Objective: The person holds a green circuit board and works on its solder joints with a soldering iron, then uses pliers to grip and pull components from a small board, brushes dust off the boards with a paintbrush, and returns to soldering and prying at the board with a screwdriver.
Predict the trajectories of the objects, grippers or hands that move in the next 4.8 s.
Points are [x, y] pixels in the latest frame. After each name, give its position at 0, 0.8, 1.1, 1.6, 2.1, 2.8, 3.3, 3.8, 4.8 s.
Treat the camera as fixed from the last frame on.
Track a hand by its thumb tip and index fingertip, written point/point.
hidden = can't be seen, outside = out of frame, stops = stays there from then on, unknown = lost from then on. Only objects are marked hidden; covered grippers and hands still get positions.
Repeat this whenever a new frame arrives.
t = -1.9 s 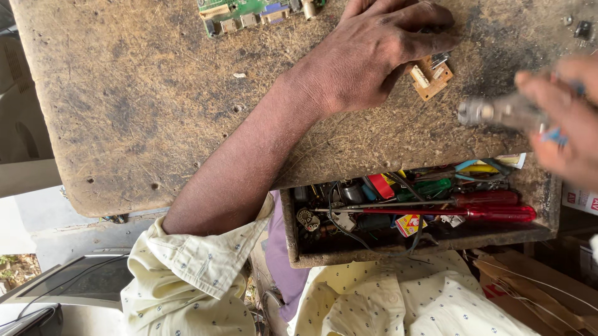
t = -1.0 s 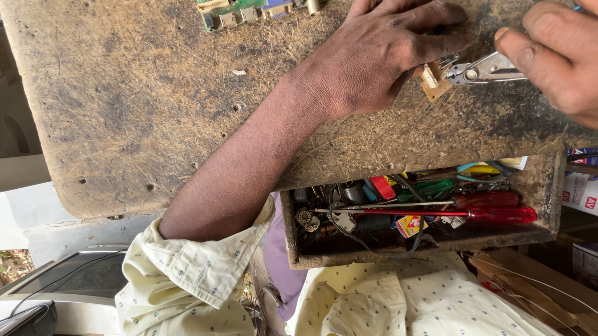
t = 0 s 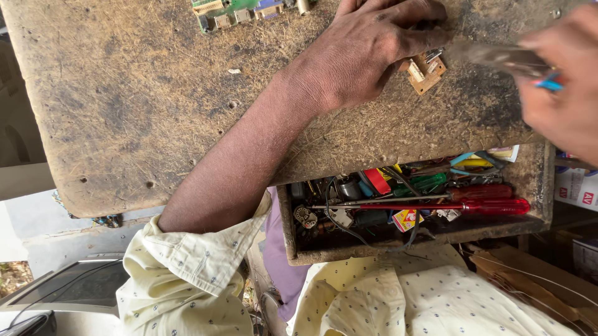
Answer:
small orange and green circuit board with three jacks: [425, 71] [434, 67] [431, 68] [434, 65] [435, 65] [431, 47] outside [433, 23] [453, 50]
metal pliers with blue and red handles: [512, 61] [482, 79] [473, 75] [490, 58] [514, 51] [514, 85] [508, 85] [515, 81] [537, 54]
left hand: [392, 61]/[448, 39] [415, 74]/[459, 35] [414, 76]/[450, 38] [417, 75]/[453, 35] [415, 76]/[449, 37] [417, 46]/[447, 5] [404, 31]/[431, 0] [425, 17]/outside [403, 46]/[449, 13]
right hand: [515, 72]/[515, 54] [451, 89]/[479, 72] [448, 78]/[476, 67] [449, 79]/[481, 64] [480, 74]/[501, 63] [493, 95]/[527, 75] [484, 88]/[520, 78] [491, 89]/[523, 75] [496, 67]/[509, 57]

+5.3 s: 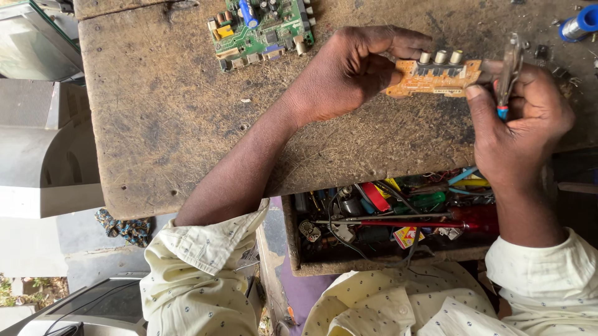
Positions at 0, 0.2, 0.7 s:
left hand: [396, 75]/[429, 46] [400, 78]/[429, 52] [410, 73]/[436, 46]

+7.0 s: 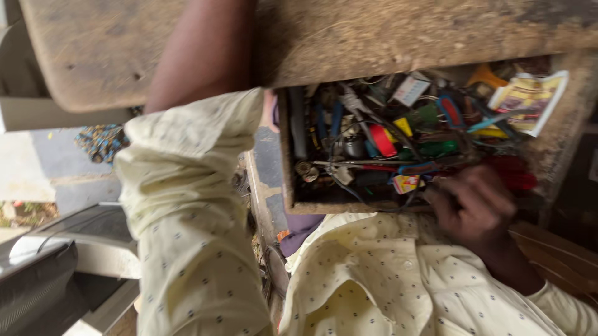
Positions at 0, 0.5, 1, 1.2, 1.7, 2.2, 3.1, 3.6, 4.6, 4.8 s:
paintbrush with yellow and red handle: [486, 77] [478, 78] [534, 121] [541, 43] outside outside outside outside outside outside
right hand: [433, 180]/[443, 176] [481, 90]/[492, 55] [491, 112]/[521, 84] [531, 91]/[552, 42] outside outside outside outside outside outside

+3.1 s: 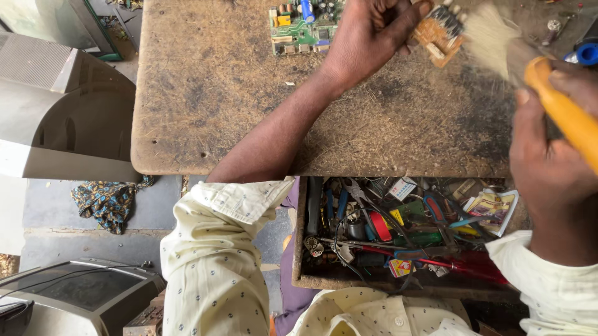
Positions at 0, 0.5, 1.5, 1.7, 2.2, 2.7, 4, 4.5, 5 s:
small orange and green circuit board with three jacks: [437, 34] [440, 33] [432, 37] [440, 49] [440, 54] [432, 52] [433, 40] [437, 52] [439, 43]
paintbrush with yellow and red handle: [542, 82] [545, 86] [515, 113] [561, 89] [553, 87] [528, 95] [518, 102] [567, 75] [521, 109]
left hand: [418, 10]/[416, 24] [417, 13]/[416, 19] [423, 25]/[431, 9] [421, 27]/[427, 16] [429, 30]/[436, 22] [429, 37]/[432, 28] [423, 47]/[444, 12] [437, 38]/outside [432, 49]/outside
right hand: [518, 96]/[538, 75] [501, 86]/[517, 75] [510, 97]/[541, 91] [528, 100]/[545, 80] [521, 93]/[549, 72] [516, 103]/[543, 93] [505, 94]/[538, 79] [554, 75]/[551, 61] [518, 100]/[540, 92]

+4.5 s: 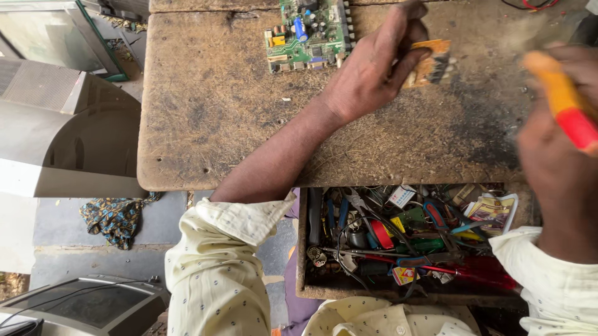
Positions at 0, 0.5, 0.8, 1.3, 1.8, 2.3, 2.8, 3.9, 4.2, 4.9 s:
small orange and green circuit board with three jacks: [427, 63] [427, 56] [423, 53] [425, 49] [427, 51] [428, 59] [427, 55] [432, 63] [429, 60] [437, 43]
paintbrush with yellow and red handle: [551, 82] [509, 116] [522, 93] [550, 97] [566, 96] [539, 95] [541, 114] [550, 114] [529, 124] [543, 132]
left hand: [426, 50]/[425, 4] [421, 61]/[411, 9] [419, 50]/outside [406, 39]/[409, 12] [414, 42]/[425, 29] [420, 56]/[431, 49] [421, 54]/[431, 48] [424, 60]/[434, 52] [423, 61]/[434, 50] [427, 64]/[419, 55]
right hand: [540, 82]/[536, 69] [506, 107]/[526, 99] [535, 105]/[543, 92] [541, 104]/[548, 94] [583, 121]/[566, 107] [539, 107]/[543, 102] [544, 119]/[544, 107] [558, 121]/[543, 112] [530, 122]/[528, 116] [547, 140]/[554, 133]

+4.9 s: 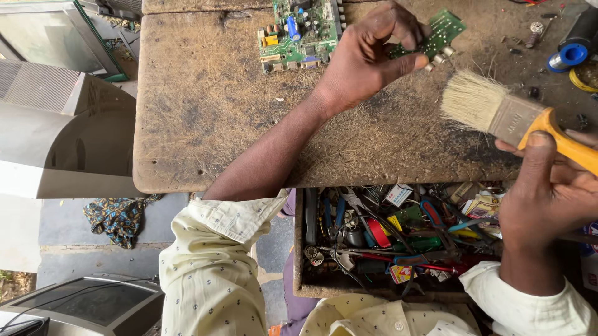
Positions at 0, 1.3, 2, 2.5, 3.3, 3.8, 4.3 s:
small orange and green circuit board with three jacks: [433, 39] [438, 47] [441, 85] [441, 103] [423, 98] [430, 100] [436, 103]
paintbrush with yellow and red handle: [540, 129] [573, 205] [423, 242] stops
left hand: [423, 61]/[414, 52] [417, 54]/[425, 7] [422, 89]/[439, 44] [420, 115]/[447, 81] [408, 112]/[419, 87] [415, 104]/[428, 87] [420, 105]/[428, 82]
right hand: [545, 137]/[551, 129] [517, 228]/[541, 213] [462, 138]/[512, 94] [452, 127]/[479, 95] [595, 158]/[585, 169] unknown

